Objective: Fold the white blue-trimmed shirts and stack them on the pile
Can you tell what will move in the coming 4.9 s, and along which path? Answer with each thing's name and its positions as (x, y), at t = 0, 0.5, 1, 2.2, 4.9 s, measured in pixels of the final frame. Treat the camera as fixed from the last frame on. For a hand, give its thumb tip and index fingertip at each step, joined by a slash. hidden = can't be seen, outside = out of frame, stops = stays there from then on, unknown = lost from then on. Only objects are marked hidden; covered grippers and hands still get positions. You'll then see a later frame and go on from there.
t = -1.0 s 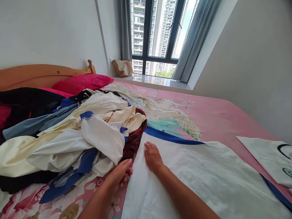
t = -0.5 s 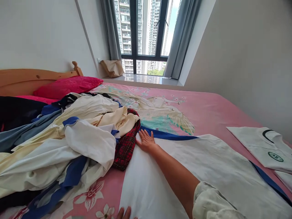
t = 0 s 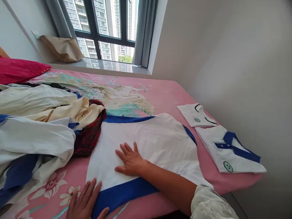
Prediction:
white shirt with blue side panels: (146, 152) (146, 152) (157, 161) (152, 152) (151, 145)
left hand: (104, 206)/(101, 183) outside/(105, 202) outside/(89, 211) (130, 158)/(131, 148) (143, 165)/(142, 155)
right hand: (115, 167)/(117, 149) (205, 191)/(206, 179) (218, 211)/(207, 200) (170, 155)/(165, 147) (198, 135)/(196, 138)

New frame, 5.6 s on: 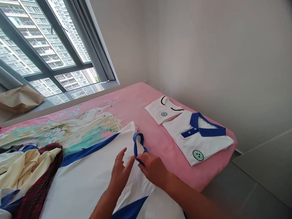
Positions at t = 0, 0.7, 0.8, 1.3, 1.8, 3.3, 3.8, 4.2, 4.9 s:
white shirt with blue side panels: (100, 179) (113, 181) (114, 181) (121, 172) (122, 168) (114, 176) (115, 181) (118, 181) (118, 181)
left hand: (132, 157)/(127, 149) (134, 132)/(132, 135) (137, 130)/(136, 131) (132, 126)/(135, 124) (131, 122)/(132, 122) (148, 158)/(141, 145) (87, 196)/(79, 188) outside (74, 175)/(68, 170)
right hand: (142, 164)/(138, 158) (136, 176)/(138, 160) (140, 167)/(145, 162) (161, 157)/(163, 160) (165, 159)/(168, 165) (163, 158)/(168, 165) (165, 165)/(166, 169) (158, 165)/(158, 162) (129, 148)/(130, 140)

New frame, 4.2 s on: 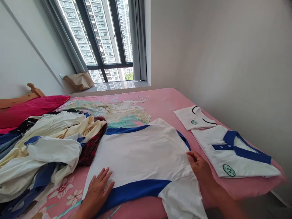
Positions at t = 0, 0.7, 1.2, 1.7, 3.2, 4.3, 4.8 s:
left hand: (112, 183)/(113, 172) (113, 142)/(109, 136) (112, 153)/(108, 147) (100, 192)/(98, 177) outside outside outside
right hand: (189, 156)/(187, 155) (156, 138)/(157, 132) (158, 141)/(161, 135) (172, 165)/(173, 154) (200, 214)/(196, 203) (192, 217)/(193, 198) outside/(210, 218)

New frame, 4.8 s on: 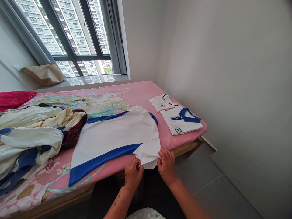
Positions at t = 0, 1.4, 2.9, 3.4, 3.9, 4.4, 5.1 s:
left hand: (139, 165)/(140, 165) (139, 169)/(140, 169) (134, 157)/(139, 153) (137, 162)/(140, 157) (140, 167)/(143, 164) (141, 168)/(145, 161) (144, 167)/(147, 165)
right hand: (161, 159)/(159, 154) (158, 166)/(159, 158) (159, 144)/(153, 143) (159, 160)/(153, 150) (156, 165)/(150, 159) (156, 164)/(151, 161) (151, 167)/(146, 165)

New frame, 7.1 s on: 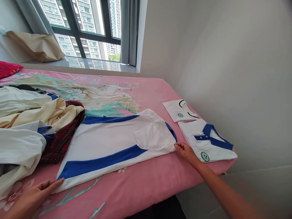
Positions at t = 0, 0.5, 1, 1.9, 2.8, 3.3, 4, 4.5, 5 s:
white shirt with blue side panels: (122, 140) (121, 140) (128, 140) (126, 140) stops
right hand: (176, 145)/(175, 146) (176, 149)/(174, 147) (176, 152)/(176, 150) (146, 166)/(147, 151) (141, 146)/(145, 133) (142, 143)/(145, 133) (156, 138)/(157, 132) (175, 150)/(172, 148) (179, 150)/(178, 151)

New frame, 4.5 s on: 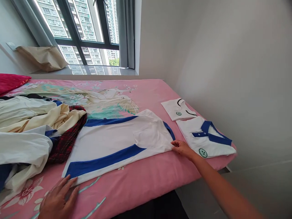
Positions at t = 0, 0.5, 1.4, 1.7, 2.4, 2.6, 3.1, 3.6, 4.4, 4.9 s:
white shirt with blue side panels: (122, 140) (122, 138) (126, 140) (126, 140) (125, 143) (125, 142) (123, 138) (123, 140) (123, 139) (125, 147)
right hand: (172, 148)/(170, 145) (176, 147)/(176, 149) (148, 140)/(146, 135) (136, 133)/(134, 131) (136, 122)/(135, 120) (142, 108)/(145, 108) (143, 135)/(144, 135) (140, 125)/(142, 125) (144, 118)/(143, 117) (147, 143)/(143, 144)

